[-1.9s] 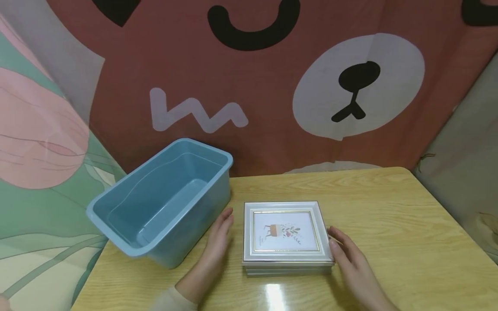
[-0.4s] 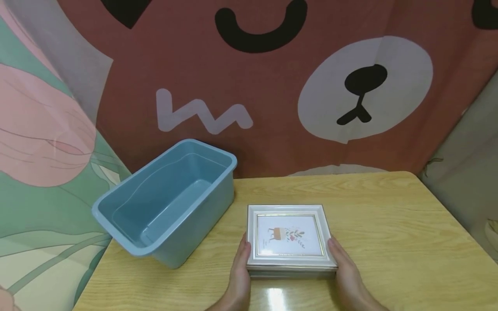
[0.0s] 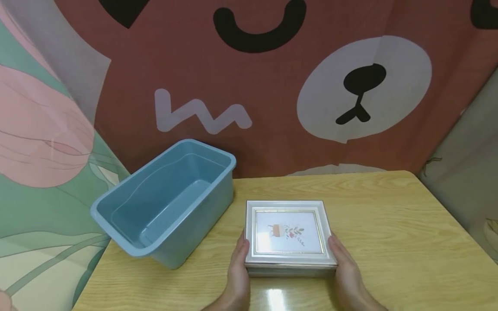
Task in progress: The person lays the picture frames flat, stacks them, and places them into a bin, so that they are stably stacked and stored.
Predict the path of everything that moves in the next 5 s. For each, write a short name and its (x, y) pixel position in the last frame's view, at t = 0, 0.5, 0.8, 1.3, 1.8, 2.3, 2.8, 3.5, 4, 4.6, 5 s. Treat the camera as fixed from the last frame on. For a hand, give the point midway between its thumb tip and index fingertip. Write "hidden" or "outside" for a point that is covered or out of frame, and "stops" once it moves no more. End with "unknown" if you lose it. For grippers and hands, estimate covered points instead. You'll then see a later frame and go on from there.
stack of white picture frames: (289, 235) (288, 232) (288, 229) (288, 229) (286, 228) (285, 225) (282, 216) (283, 202) (283, 193) (280, 187) (274, 176)
left hand: (247, 233) (245, 225) (246, 223) (247, 222) (248, 222) (248, 222) (243, 214) (239, 197) (237, 189) (232, 182) (225, 171)
right hand: (334, 234) (334, 231) (333, 224) (330, 220) (324, 219) (324, 216) (323, 209) (326, 188) (327, 179) (325, 171) (320, 157)

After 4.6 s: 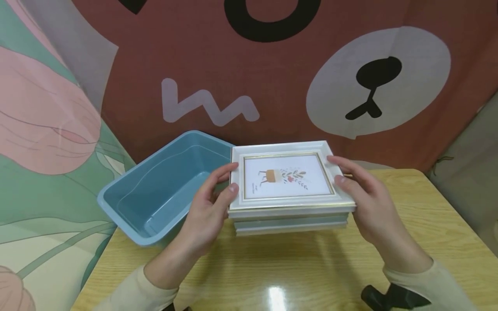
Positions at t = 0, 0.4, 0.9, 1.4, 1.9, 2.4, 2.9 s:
stack of white picture frames: (287, 182) (282, 172) (272, 159) (261, 148) (253, 142) (241, 138) (228, 131)
left hand: (239, 176) (232, 165) (219, 150) (207, 138) (195, 131) (182, 127) (163, 122)
right hand: (334, 168) (330, 153) (317, 135) (306, 120) (297, 110) (284, 102) (271, 93)

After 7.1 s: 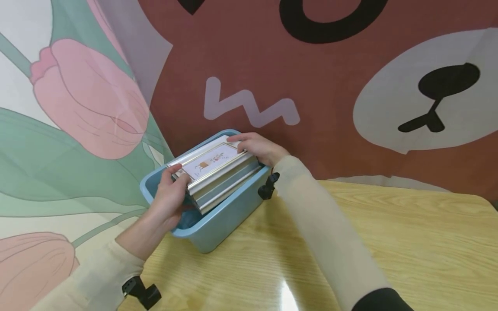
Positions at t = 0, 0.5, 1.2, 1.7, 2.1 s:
stack of white picture frames: (216, 169) (215, 171) (212, 180) (217, 189) (217, 189)
right hand: (234, 145) (233, 149) (231, 159) (231, 153) (241, 146)

